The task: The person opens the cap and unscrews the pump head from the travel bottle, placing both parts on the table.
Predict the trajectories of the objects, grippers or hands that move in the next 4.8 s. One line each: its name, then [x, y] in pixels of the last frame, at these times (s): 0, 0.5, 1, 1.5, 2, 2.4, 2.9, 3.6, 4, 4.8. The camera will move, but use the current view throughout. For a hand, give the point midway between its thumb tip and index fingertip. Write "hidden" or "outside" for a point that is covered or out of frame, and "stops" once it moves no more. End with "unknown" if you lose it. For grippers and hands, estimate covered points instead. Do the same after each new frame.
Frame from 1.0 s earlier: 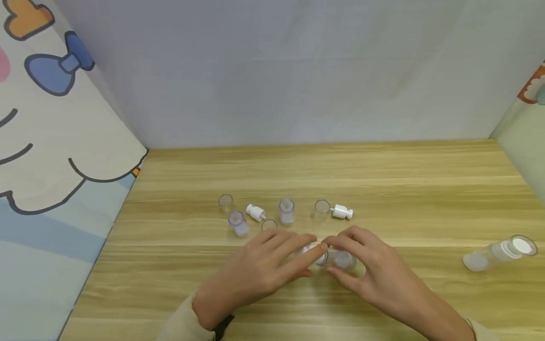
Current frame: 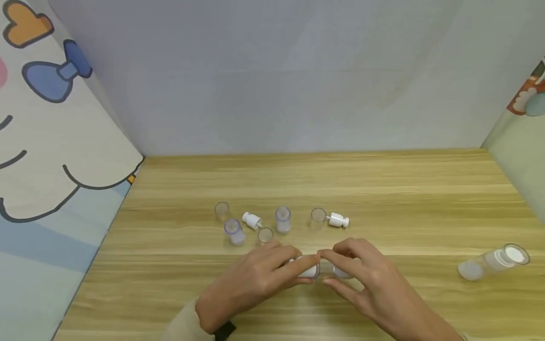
small clear bottle body: [330, 269] [334, 254] [340, 253] [340, 260] [338, 262] [335, 263] [337, 264] [335, 262] [334, 260] [338, 265]
white pump head: [307, 268] [310, 258] [312, 250] [316, 257] [313, 262] [310, 264] [314, 264] [309, 262] [308, 260] [312, 263]
left hand: [309, 265] [312, 254] [316, 252] [310, 263] [309, 262] [309, 260] [308, 268] [307, 260] [304, 249] [311, 259]
right hand: [315, 263] [319, 252] [326, 246] [324, 254] [323, 256] [322, 257] [323, 258] [321, 256] [319, 254] [318, 260]

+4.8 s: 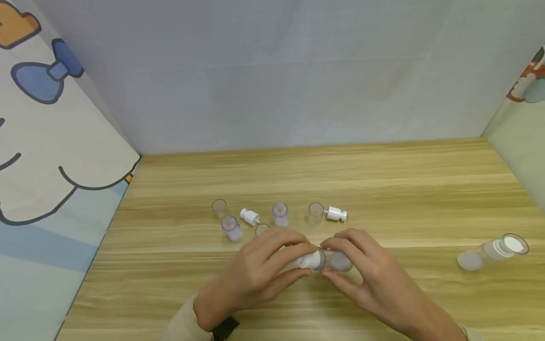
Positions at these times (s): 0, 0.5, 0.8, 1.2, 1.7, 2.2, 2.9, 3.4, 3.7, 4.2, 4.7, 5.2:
small clear bottle body: [336, 260] [327, 266] [323, 267] [318, 273] [308, 277] [311, 279] [313, 279] [311, 275] [313, 274] [316, 274] stops
white pump head: [309, 260] [297, 262] [304, 255] [311, 263] [305, 268] [309, 268] [303, 272] [290, 264] [272, 252] [236, 228] [213, 218] [208, 220]
left hand: [309, 255] [301, 259] [307, 247] [307, 255] [310, 266] [308, 257] [309, 267] [293, 261] [275, 249] [239, 226] [217, 215] [212, 217]
right hand: [316, 256] [306, 262] [306, 262] [307, 266] [300, 268] [299, 268] [298, 273] [299, 273] [302, 272] [305, 271] stops

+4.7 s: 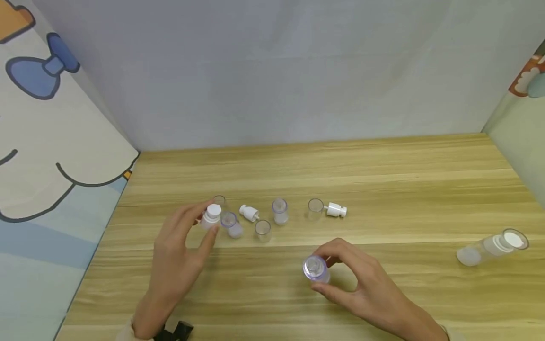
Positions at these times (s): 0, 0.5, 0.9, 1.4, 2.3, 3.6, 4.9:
small clear bottle body: [317, 270] [317, 271] [316, 270] [315, 271] [319, 254] [323, 231] [325, 230]
white pump head: [212, 215] [208, 216] [213, 220] [216, 226] [218, 228] stops
left hand: [216, 212] [211, 213] [214, 219] [222, 223] [223, 225] [221, 224] [229, 228]
right hand: [306, 268] [307, 270] [306, 269] [306, 269] [309, 249] [316, 228] [352, 241]

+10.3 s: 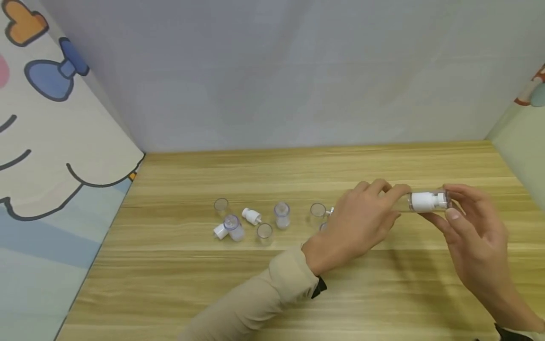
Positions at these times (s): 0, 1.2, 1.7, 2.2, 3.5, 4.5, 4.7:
tall clear bottle body: [400, 204] [335, 251] [317, 265] [316, 264] [309, 274] [313, 280] [293, 268]
white pump head: [427, 202] [367, 254] [353, 267] [348, 266] [341, 278] [343, 282] [324, 268]
clear plastic cap: [434, 201] [373, 253] [358, 268] [355, 265] [348, 278] [351, 281] [365, 271]
left hand: [393, 200] [334, 248] [323, 262] [320, 262] [313, 274] [313, 279] [297, 269]
right hand: [432, 198] [369, 252] [346, 265] [338, 266] [332, 278] [335, 283] [354, 277]

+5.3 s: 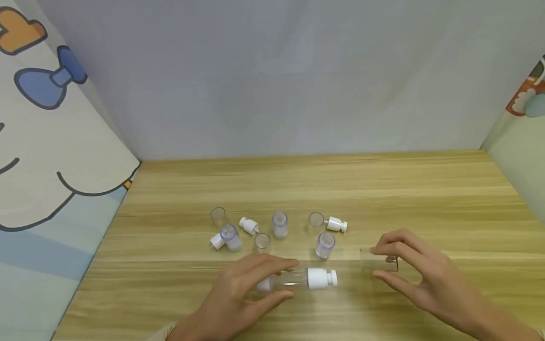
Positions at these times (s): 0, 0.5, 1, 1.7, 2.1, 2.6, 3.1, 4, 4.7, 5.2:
tall clear bottle body: [284, 280] [275, 282] [266, 281] [266, 279] [267, 276] [269, 264] [273, 257] [294, 263] [300, 277] [300, 294]
white pump head: [321, 278] [310, 280] [301, 277] [300, 273] [302, 270] [304, 258] [310, 250] [328, 256] [317, 276] [316, 298]
clear plastic cap: [379, 260] [367, 220] [351, 194] [343, 191] stops
left hand: [291, 273] [283, 274] [275, 272] [273, 269] [274, 267] [275, 258] [281, 251] [300, 258] [304, 270] [306, 276]
right hand: [364, 261] [355, 221] [338, 198] [335, 195] [334, 196] [338, 193] [333, 214] [314, 257] [301, 278] [300, 295]

